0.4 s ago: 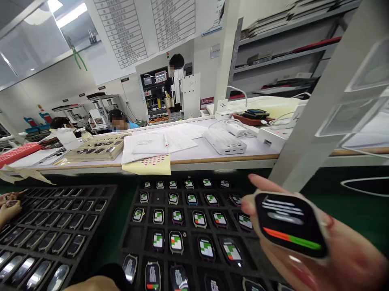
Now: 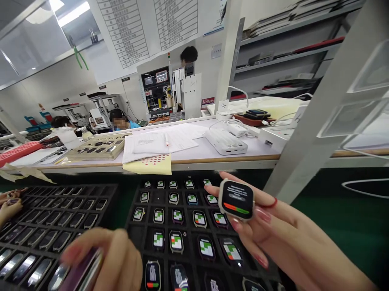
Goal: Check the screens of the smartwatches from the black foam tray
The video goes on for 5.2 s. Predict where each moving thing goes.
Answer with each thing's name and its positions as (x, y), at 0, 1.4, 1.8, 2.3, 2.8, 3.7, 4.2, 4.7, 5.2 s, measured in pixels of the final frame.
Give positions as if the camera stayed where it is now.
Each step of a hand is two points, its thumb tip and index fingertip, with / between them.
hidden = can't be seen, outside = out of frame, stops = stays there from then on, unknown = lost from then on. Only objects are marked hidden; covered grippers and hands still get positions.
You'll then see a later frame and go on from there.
cream-cased smartwatch: (237, 199) (216, 199) (214, 197) (214, 193) (217, 191) (218, 187) (215, 190) (214, 192) (213, 194)
purple-cased smartwatch: (83, 272) (184, 203) (177, 197) (170, 195) (170, 196) (171, 193) (170, 192) (161, 188) (159, 190)
left hand: (95, 277)/(128, 214) (180, 200)/(182, 185) (179, 203)/(174, 181) (178, 202)/(167, 178) (178, 201)/(155, 174) (179, 200)/(164, 174) (177, 198)/(165, 175) (169, 195)/(158, 172) (163, 191)/(158, 173)
right hand: (241, 203)/(218, 180) (209, 197)/(200, 186) (215, 188)/(200, 183) (226, 183)/(204, 180) (229, 181)/(202, 178) (229, 180)/(209, 177) (224, 181)/(204, 176) (222, 185)/(204, 178) (221, 185)/(204, 180)

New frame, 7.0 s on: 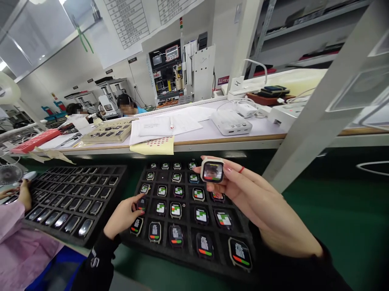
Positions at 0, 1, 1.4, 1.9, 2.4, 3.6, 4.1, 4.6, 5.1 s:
cream-cased smartwatch: (213, 171) (199, 176) (194, 177) (188, 173) (194, 178) (167, 128) (167, 130) (163, 120) (159, 119)
left hand: (143, 209)/(144, 193) (197, 189)/(198, 158) (198, 189)/(194, 163) (197, 186)/(186, 161) (197, 189)/(195, 164) (169, 128)/(167, 122) (168, 129)/(167, 124) (165, 119)/(163, 113) (162, 118)/(160, 112)
right hand: (222, 163)/(204, 159) (206, 167)/(191, 163) (201, 168)/(195, 164) (198, 180)/(197, 180) (208, 173)/(206, 178) (234, 167)/(235, 177) (231, 168)/(230, 171) (227, 170)/(218, 170) (234, 166)/(226, 169)

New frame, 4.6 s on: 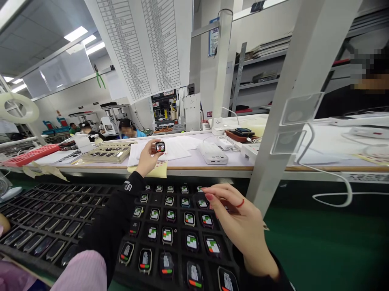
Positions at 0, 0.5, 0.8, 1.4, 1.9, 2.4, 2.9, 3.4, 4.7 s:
cream-cased smartwatch: (160, 147) (157, 146) (158, 147) (173, 167) (190, 202) (184, 198) stops
clear screen protector film: (198, 196) (201, 196) (202, 196) (197, 178) (181, 184) (177, 183) (177, 182) (176, 184) (183, 195)
left hand: (162, 147)/(161, 142) (160, 146)/(158, 141) (161, 148)/(159, 141) (176, 176)/(173, 158) (190, 214)/(191, 188) (187, 209)/(185, 185) stops
right hand: (207, 194)/(201, 194) (212, 191)/(206, 193) (213, 192)/(207, 194) (213, 187)/(205, 178) (192, 205)/(182, 195) (188, 205)/(177, 195) (187, 206)/(177, 195) (186, 204)/(176, 191) (187, 197)/(188, 197)

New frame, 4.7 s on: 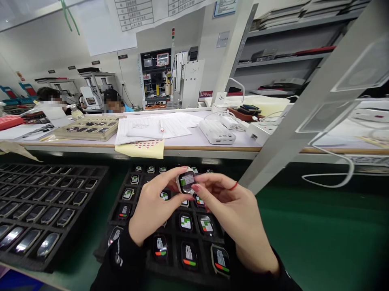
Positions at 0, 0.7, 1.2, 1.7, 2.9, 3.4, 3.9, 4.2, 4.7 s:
cream-cased smartwatch: (187, 182) (187, 182) (187, 182) (189, 184) (189, 183) (190, 184) (193, 188) (195, 189) (192, 185)
left hand: (188, 194)/(188, 169) (190, 195)/(191, 170) (190, 195)/(192, 170) (190, 195)/(193, 170) (188, 194)/(191, 169) (194, 198)/(193, 167) (196, 202)/(196, 171) (199, 206)/(199, 172) (192, 198)/(192, 167)
right hand: (194, 183)/(194, 183) (194, 181)/(193, 187) (194, 182)/(192, 186) (196, 183)/(193, 186) (194, 183)/(196, 179) (209, 171)/(192, 173) (193, 195)/(184, 175) (197, 190)/(185, 175) (191, 184)/(180, 175)

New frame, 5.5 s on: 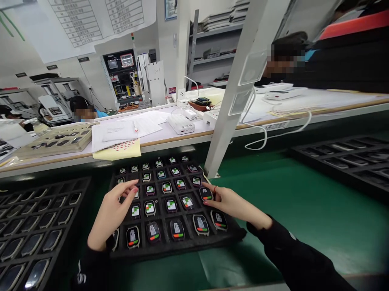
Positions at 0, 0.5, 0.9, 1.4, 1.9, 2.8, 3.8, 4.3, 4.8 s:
purple-cased smartwatch: (187, 202) (187, 202) (187, 202) (189, 203) (177, 203) (168, 206) (140, 225) (139, 228) (139, 223)
left hand: (136, 188)/(138, 182) (138, 200)/(139, 204) (139, 205)/(135, 203) (148, 205)/(150, 197) (177, 211)/(179, 189) (161, 203)/(171, 202) (149, 233)/(143, 208) (147, 236)/(141, 210) (147, 230)/(140, 206)
right hand: (200, 198)/(197, 191) (183, 193)/(186, 195) (182, 196)/(184, 195) (182, 196)/(185, 197) (172, 192)/(175, 188) (171, 206)/(168, 203) (166, 203)/(167, 199) (164, 201)/(168, 204) (164, 202)/(166, 204)

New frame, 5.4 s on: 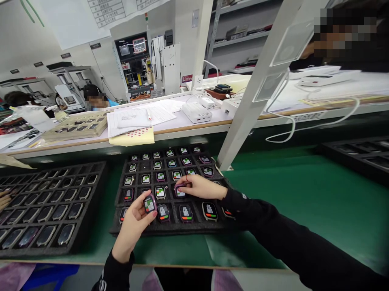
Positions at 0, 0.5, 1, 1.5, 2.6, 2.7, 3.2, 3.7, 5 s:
purple-cased smartwatch: (150, 205) (156, 197) (153, 193) (153, 197) (155, 173) (157, 167) (170, 159) stops
purple-cased smartwatch: (181, 189) (167, 186) (170, 191) (170, 193) (180, 169) (181, 166) (209, 168) (198, 158) (186, 153)
left hand: (157, 209)/(150, 191) (160, 188)/(162, 187) (163, 187)/(164, 188) (163, 190)/(165, 191) (164, 177)/(156, 162) (168, 172)/(158, 154) (179, 164)/(168, 145) (178, 164)/(169, 144) (164, 153)/(171, 146)
right hand: (176, 190)/(176, 189) (165, 184)/(163, 182) (167, 189)/(159, 189) (169, 191)/(162, 189) (180, 165)/(175, 163) (182, 161)/(177, 158) (209, 161)/(211, 161) (200, 146)/(195, 153) (179, 152)/(175, 148)

